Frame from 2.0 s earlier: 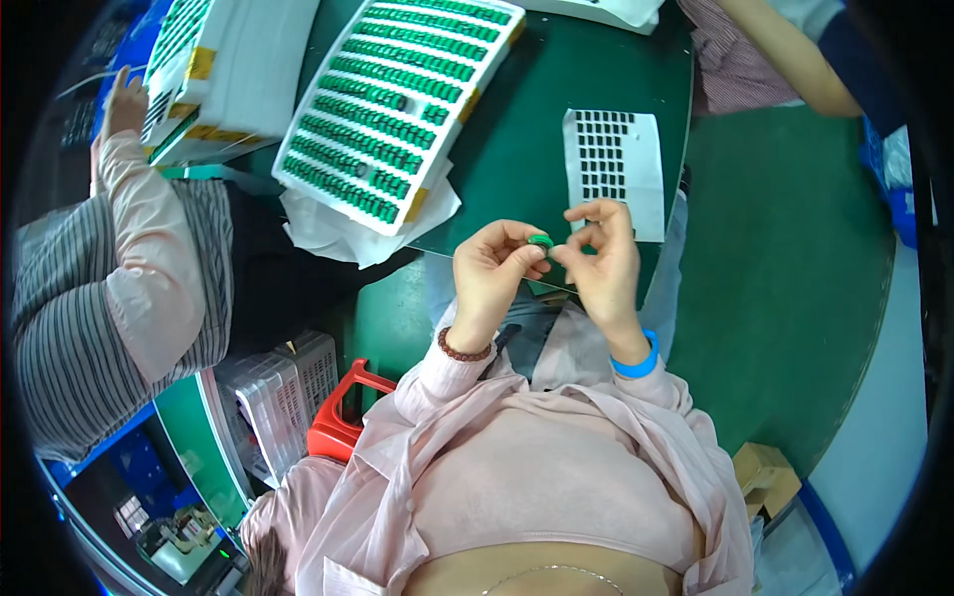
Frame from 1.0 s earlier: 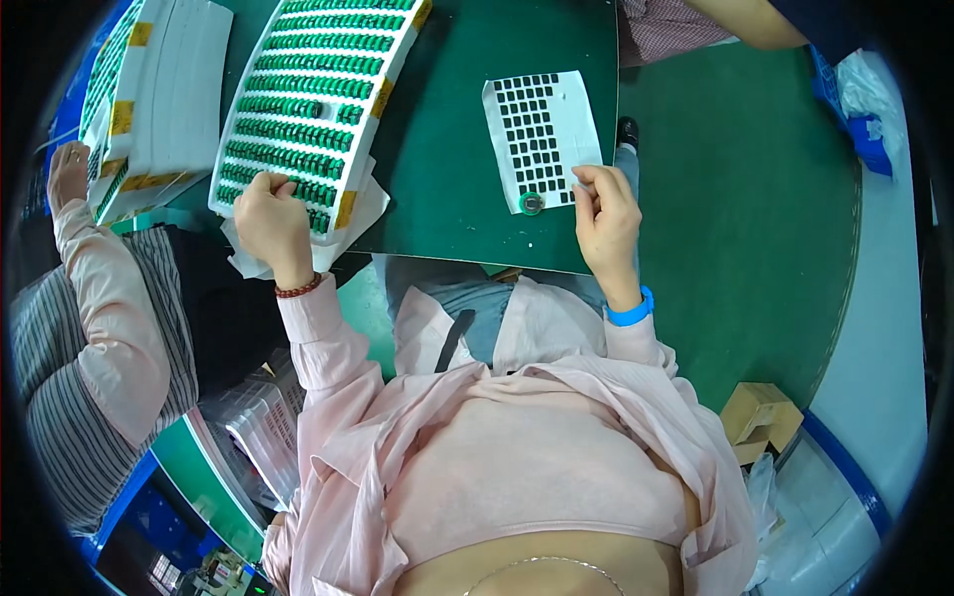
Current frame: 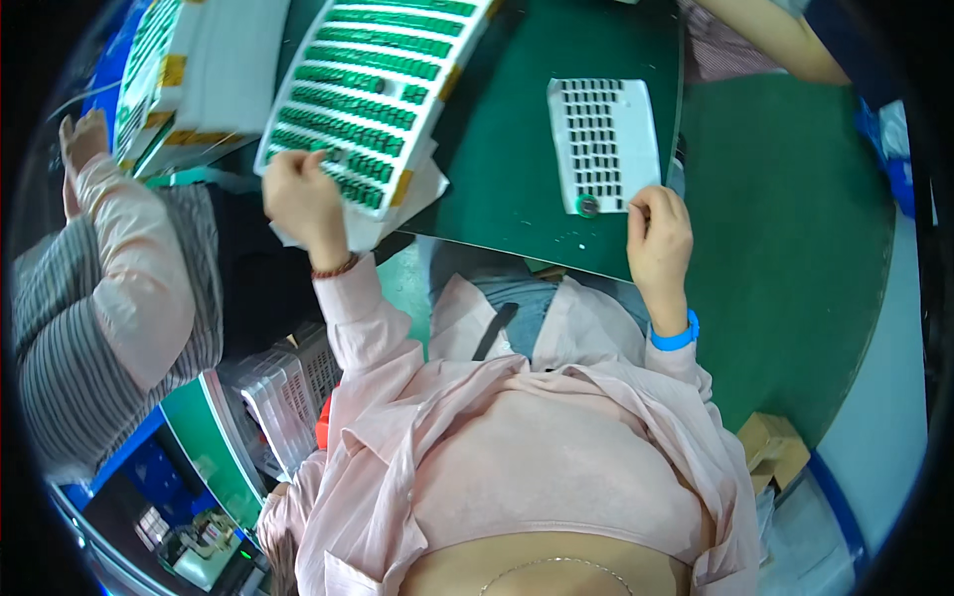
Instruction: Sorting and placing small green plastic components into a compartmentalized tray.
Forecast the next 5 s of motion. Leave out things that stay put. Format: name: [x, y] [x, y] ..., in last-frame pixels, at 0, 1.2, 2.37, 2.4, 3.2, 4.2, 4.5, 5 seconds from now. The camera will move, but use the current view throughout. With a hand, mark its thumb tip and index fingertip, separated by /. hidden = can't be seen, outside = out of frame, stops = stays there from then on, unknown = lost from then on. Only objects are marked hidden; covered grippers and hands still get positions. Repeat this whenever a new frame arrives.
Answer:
green plastic cap: hidden hidden hidden hidden hidden [545, 222] [547, 222] [486, 198]
left hand: [319, 153]/[311, 158] [525, 213]/[529, 201] [326, 168]/[328, 161] [328, 168]/[333, 158] [328, 150]/[321, 153] [532, 219]/[540, 214] [537, 222]/[542, 216] [477, 202]/[482, 191]
right hand: [639, 204]/[641, 202] [540, 212]/[549, 204] [631, 203]/[630, 197] [633, 205]/[632, 198] [630, 208]/[633, 199] [555, 224]/[556, 225] [555, 223]/[558, 223] [610, 199]/[614, 189]

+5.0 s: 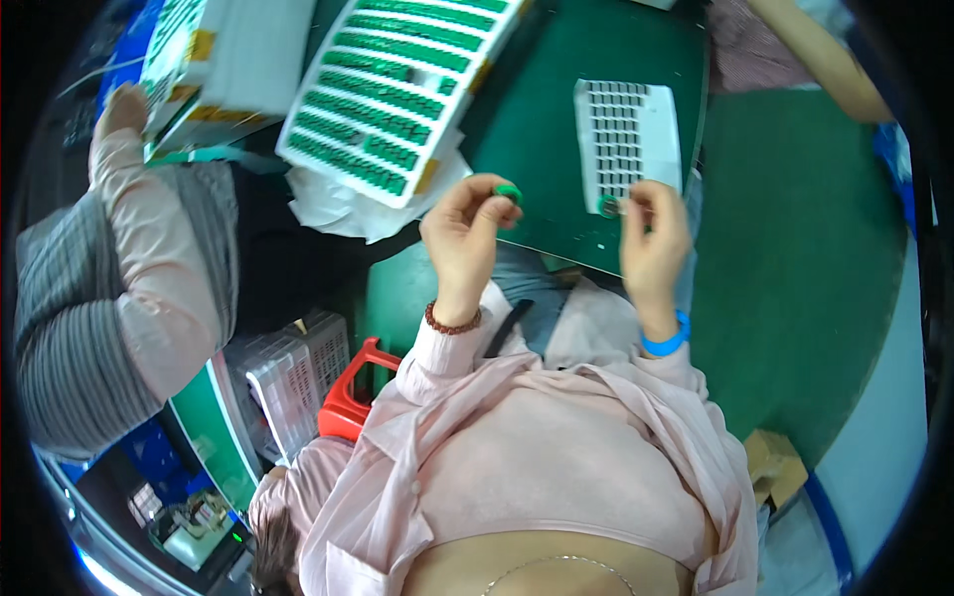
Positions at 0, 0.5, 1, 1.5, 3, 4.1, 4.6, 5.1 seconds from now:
left hand: [500, 198]/[505, 187] [351, 138]/[349, 134] [355, 140]/[359, 134] [344, 150]/[341, 140] [546, 219]/[550, 210] [349, 137]/[353, 131] [342, 139]/[335, 140] [374, 147]/[373, 144]
right hand: [629, 202]/[634, 192] [644, 201]/[644, 192] [647, 199]/[647, 192] [653, 201]/[653, 189] [560, 225]/[570, 218] [649, 185]/[645, 177] stops

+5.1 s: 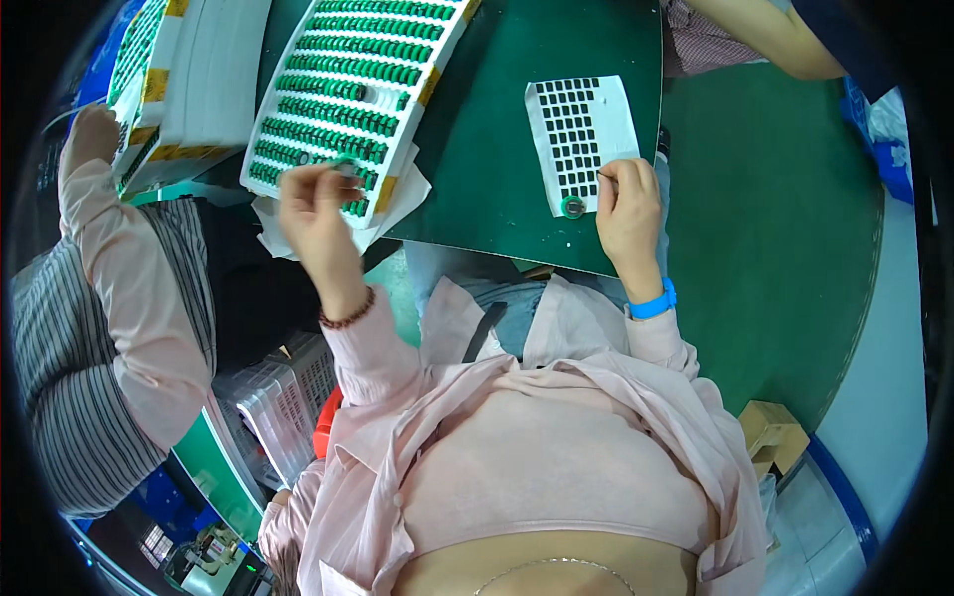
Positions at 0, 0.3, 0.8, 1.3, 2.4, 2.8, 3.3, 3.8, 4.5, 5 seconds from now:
green plastic cap: [344, 168] [513, 211] [526, 217] [534, 220] hidden hidden hidden hidden hidden hidden
green plastic cap: hidden hidden hidden hidden hidden hidden [375, 169] [527, 220] [421, 198] hidden
left hand: [332, 170]/[330, 167] [497, 207]/[506, 197] [516, 217]/[522, 212] [526, 223]/[524, 212] [300, 173]/[305, 167] [293, 155]/[286, 154] [363, 176]/[364, 168] [517, 220]/[521, 214] [413, 207]/[416, 192] [292, 162]/[287, 153]
right hand: [607, 175]/[609, 173] [585, 191]/[588, 191] [537, 216]/[538, 221] [546, 218]/[552, 206] [607, 195]/[604, 188] [603, 199]/[601, 193] [601, 199]/[605, 198] [539, 218]/[537, 219] [596, 182]/[597, 167] [602, 178]/[599, 168]

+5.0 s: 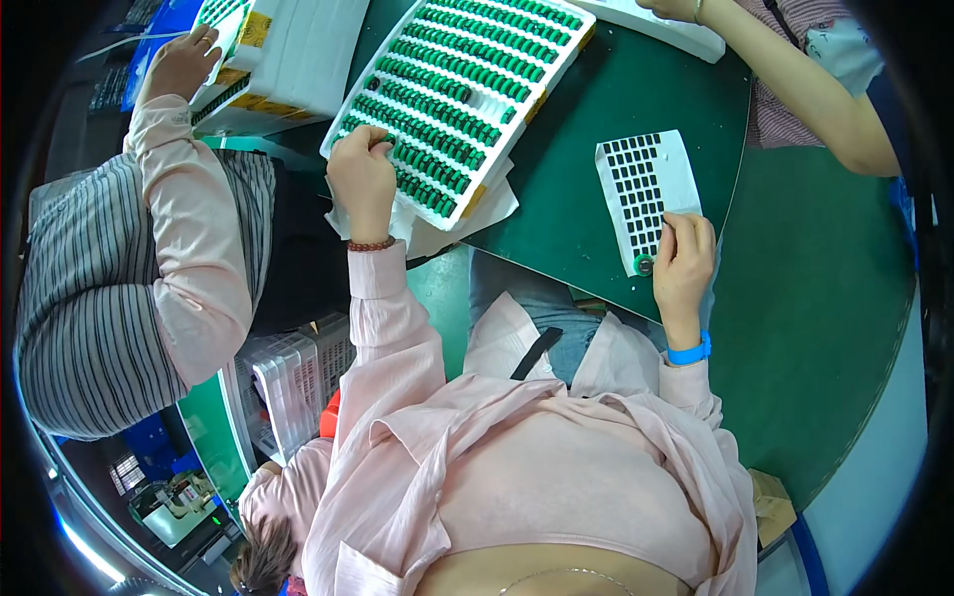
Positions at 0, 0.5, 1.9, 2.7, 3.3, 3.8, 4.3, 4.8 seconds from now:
green plastic cap: hidden hidden [596, 249] [594, 246] [386, 150] hidden hidden hidden
left hand: [382, 141]/[380, 132] [387, 143]/[392, 135] [579, 243]/[590, 237] [585, 248]/[588, 240] [385, 158]/[379, 148] [384, 134]/[384, 127] [381, 131]/[375, 133] [470, 179]/[471, 174]
right hand: [672, 227]/[671, 216] [670, 225]/[670, 214] [612, 248]/[613, 248] [602, 249]/[605, 249] [667, 207]/[665, 193] [666, 208]/[663, 199] [666, 207]/[665, 202] [642, 223]/[645, 223]

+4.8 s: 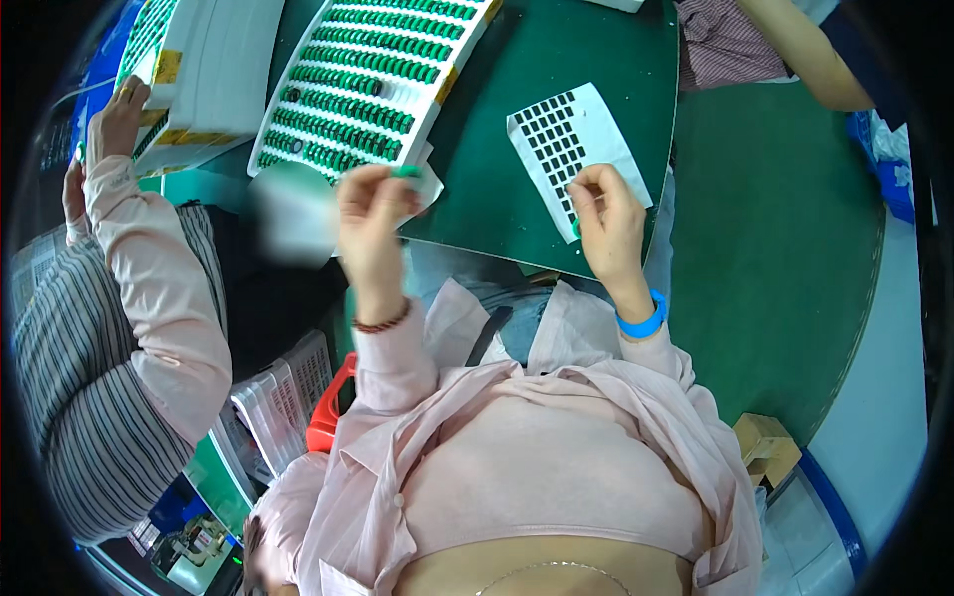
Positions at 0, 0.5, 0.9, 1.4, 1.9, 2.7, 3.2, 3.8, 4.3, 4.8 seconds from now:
green plastic cap: [407, 173] [514, 215] [512, 213] [329, 159] hidden hidden hidden hidden hidden hidden
left hand: [389, 177]/[390, 172] [500, 214]/[507, 210] [504, 217]/[507, 211] [322, 171]/[322, 161] [296, 148]/[292, 141] [294, 148]/[295, 145] [296, 146]/[291, 143] [299, 152]/[292, 151] [287, 149]/[280, 151] [282, 152]/[277, 159]
right hand: [573, 186]/[577, 187] [526, 213]/[524, 218] [520, 212]/[526, 210] [591, 161]/[588, 143] [591, 160]/[587, 149] [593, 161]/[587, 150] [590, 155]/[584, 144] [592, 158]/[586, 146] [579, 153]/[578, 148] [583, 153]/[586, 152]

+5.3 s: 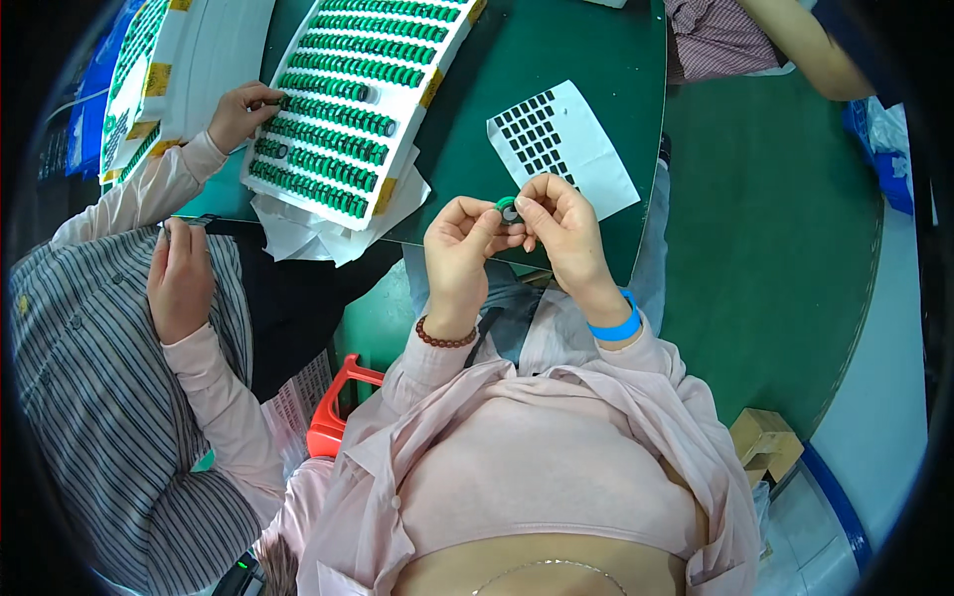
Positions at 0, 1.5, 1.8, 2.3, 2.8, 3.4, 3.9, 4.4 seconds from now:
green plastic cap: [507, 209] [494, 218] [349, 190] hidden hidden hidden hidden hidden
left hand: [491, 208]/[494, 209] [483, 216]/[478, 218] [341, 199]/[337, 193] [279, 148]/[275, 147] [287, 146]/[280, 150] [274, 152]/[270, 150] [255, 156]/[251, 160] [442, 202]/[452, 199]
right hand: [518, 201]/[518, 202] [528, 189]/[531, 180] [576, 151]/[568, 134] [571, 147]/[569, 138] [573, 146]/[569, 138] [571, 146]/[567, 138] [570, 144]/[574, 144] [485, 213]/[486, 215]

